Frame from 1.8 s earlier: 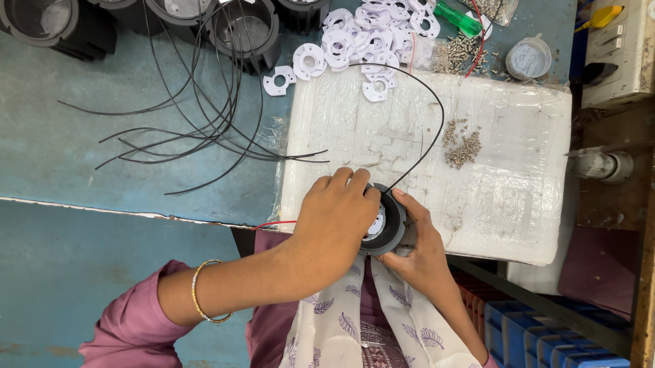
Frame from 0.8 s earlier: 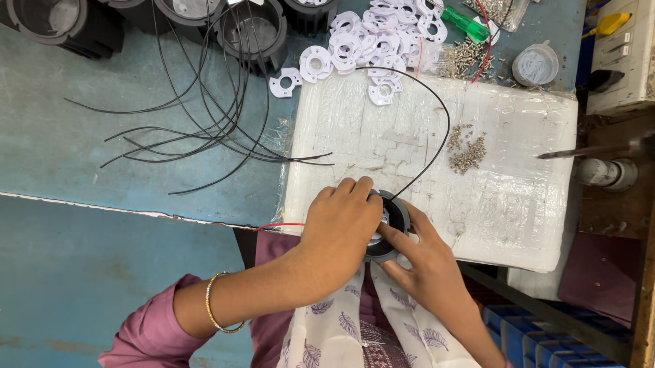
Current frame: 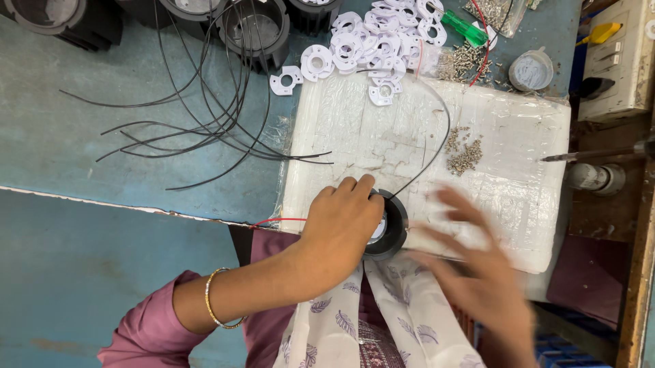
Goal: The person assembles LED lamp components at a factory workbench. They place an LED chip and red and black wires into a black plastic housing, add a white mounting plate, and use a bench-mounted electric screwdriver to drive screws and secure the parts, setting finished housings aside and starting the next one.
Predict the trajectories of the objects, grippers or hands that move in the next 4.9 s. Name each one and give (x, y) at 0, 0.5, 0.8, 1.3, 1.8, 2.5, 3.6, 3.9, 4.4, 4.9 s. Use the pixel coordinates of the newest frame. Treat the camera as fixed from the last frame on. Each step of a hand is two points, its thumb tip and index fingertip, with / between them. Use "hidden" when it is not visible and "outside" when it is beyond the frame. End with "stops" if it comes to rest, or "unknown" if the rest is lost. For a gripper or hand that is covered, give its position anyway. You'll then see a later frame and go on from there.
green electric screwdriver: (629, 151) (639, 189) (646, 212) (551, 252) (524, 225) (516, 244) (566, 251) (537, 266) (511, 228) (502, 248)
left hand: (354, 230)/(365, 218) (360, 224)/(369, 214) (360, 226)/(368, 218) (368, 230)/(369, 222) (362, 231)/(367, 224) (357, 237)/(365, 222) (375, 267)/(359, 177) (366, 263)/(369, 192) stops
right hand: (409, 268)/(409, 229) (621, 321)/(643, 288) outside/(653, 283) (650, 254)/(606, 226) (546, 210)/(530, 211) (539, 228)/(510, 202) (517, 216)/(537, 212) (550, 220)/(558, 208) (468, 194)/(491, 189) (553, 283)/(468, 205)

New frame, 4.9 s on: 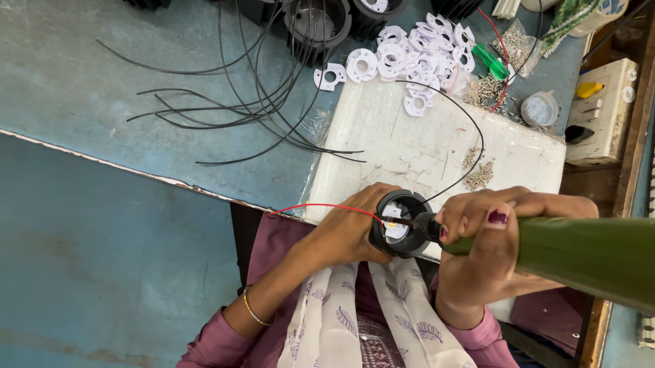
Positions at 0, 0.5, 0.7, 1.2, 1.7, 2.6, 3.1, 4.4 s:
black lamp housing with LED and wires: (401, 223) (401, 225) (402, 235) (417, 229) (436, 211) (428, 267) (405, 222) (461, 216)
green electric screwdriver: (553, 248) (599, 251) outside outside stops
left hand: (391, 260)/(404, 192) (390, 260)/(406, 198) (391, 267)/(409, 200) (418, 255)/(423, 196) (407, 243)/(397, 149) (427, 257)/(417, 222) (401, 188)/(406, 186) (287, 235)/(272, 242)
right hand: (596, 281)/(512, 210) (515, 201)/(530, 212) outside (449, 244)/(489, 207) (449, 217)/(452, 196) (492, 230)/(466, 210) (481, 276)/(471, 266) (484, 205)/(483, 199)

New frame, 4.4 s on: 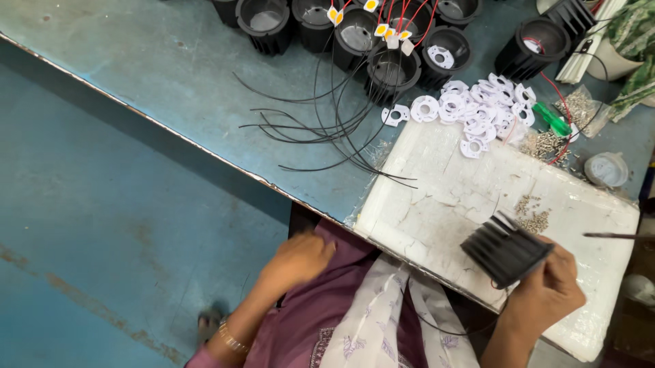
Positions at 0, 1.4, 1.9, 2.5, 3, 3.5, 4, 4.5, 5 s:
black lamp housing with LED and wires: (506, 251) (447, 231) (446, 223) (453, 236) (449, 238) (435, 232) (467, 290) (466, 273) (454, 228)
left hand: (334, 244)/(319, 251) (457, 259)/(435, 203) (460, 251)/(440, 196) (457, 238)/(447, 195) (447, 212)/(446, 190) (416, 184)/(419, 170) (335, 64)/(336, 50) (364, 105)/(347, 73) (437, 221)/(440, 194)
right hand: (532, 244)/(530, 237) (464, 241)/(469, 235) (460, 255)/(463, 233) (469, 245)/(496, 243) (477, 257)/(474, 227) (468, 253)/(471, 233) (506, 299)/(517, 285) (502, 271)/(504, 261) (480, 289)/(468, 263)

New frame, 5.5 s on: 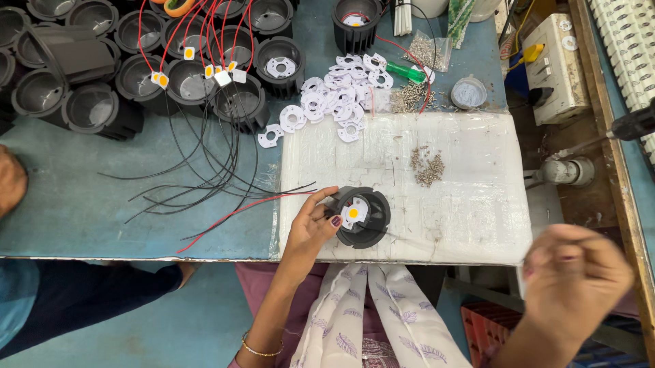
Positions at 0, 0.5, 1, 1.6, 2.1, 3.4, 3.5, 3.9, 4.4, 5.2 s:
black lamp housing with LED and wires: (359, 217) (358, 217) (358, 219) (361, 224) (351, 249) (357, 244) (354, 244) (362, 243) (358, 243) (352, 240)
left hand: (338, 220)/(337, 189) (338, 222)/(337, 190) (339, 226)/(337, 190) (359, 238)/(345, 209) (348, 263)/(340, 232) (350, 265)/(342, 208) (350, 261)/(341, 208) (353, 258)/(350, 204) (343, 256)/(346, 201) (331, 238)/(345, 202)
right hand: (554, 248)/(543, 239) (384, 245)/(382, 253) (372, 240)/(372, 251) (365, 265)/(370, 242) (365, 214)/(358, 218) (386, 186)/(365, 204) (387, 186)/(367, 204) (408, 184)/(386, 201) (408, 187)/(388, 202) (403, 187)/(381, 201)

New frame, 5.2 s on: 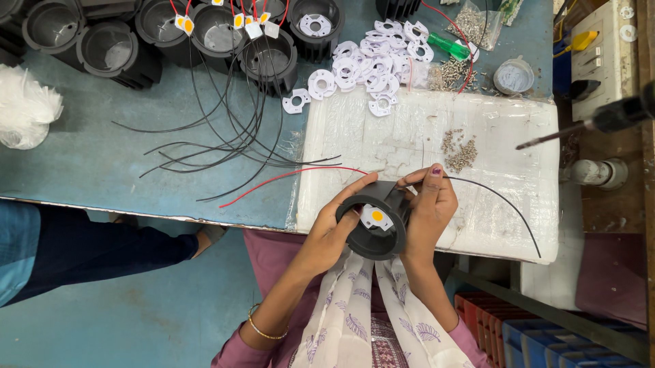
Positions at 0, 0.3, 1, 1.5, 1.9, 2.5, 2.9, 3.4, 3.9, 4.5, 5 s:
black lamp housing with LED and wires: (376, 220) (376, 219) (386, 245) (371, 220) (366, 166) outside outside stops
black lamp housing: (314, 29) (314, 29) (314, 29) (314, 29) (314, 29) (314, 29) (314, 29) (314, 29) (356, 20) (428, 33) (384, 196)
white mounting plate: (314, 26) (314, 26) (314, 26) (314, 26) (314, 26) (314, 26) (314, 26) (314, 26) (357, 23) hidden hidden
left hand: (356, 215)/(374, 179) (359, 212)/(376, 179) (377, 239)/(391, 208) (356, 219)/(372, 186) (351, 156)/(346, 128) (345, 182)/(350, 176) (349, 183)/(353, 179) (351, 184)/(353, 179) (336, 163)/(346, 157) (331, 143)/(336, 129) (274, 32)/(273, 28)
right hand: (439, 170)/(411, 182) (436, 167)/(409, 181) (383, 179)/(375, 194) (397, 156)/(383, 156) (380, 146)/(372, 136) outside outside (318, 63)/outside (362, 58)/outside (418, 77)/outside (370, 231)/(398, 168)

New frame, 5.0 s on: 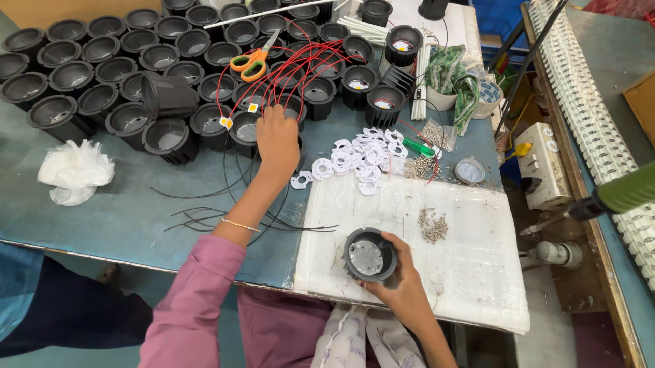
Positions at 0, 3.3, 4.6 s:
black lamp housing: (370, 257) hidden (340, 251)
right hand: (359, 287)/(382, 234) (467, 188)/(473, 183) (487, 168)/(483, 168)

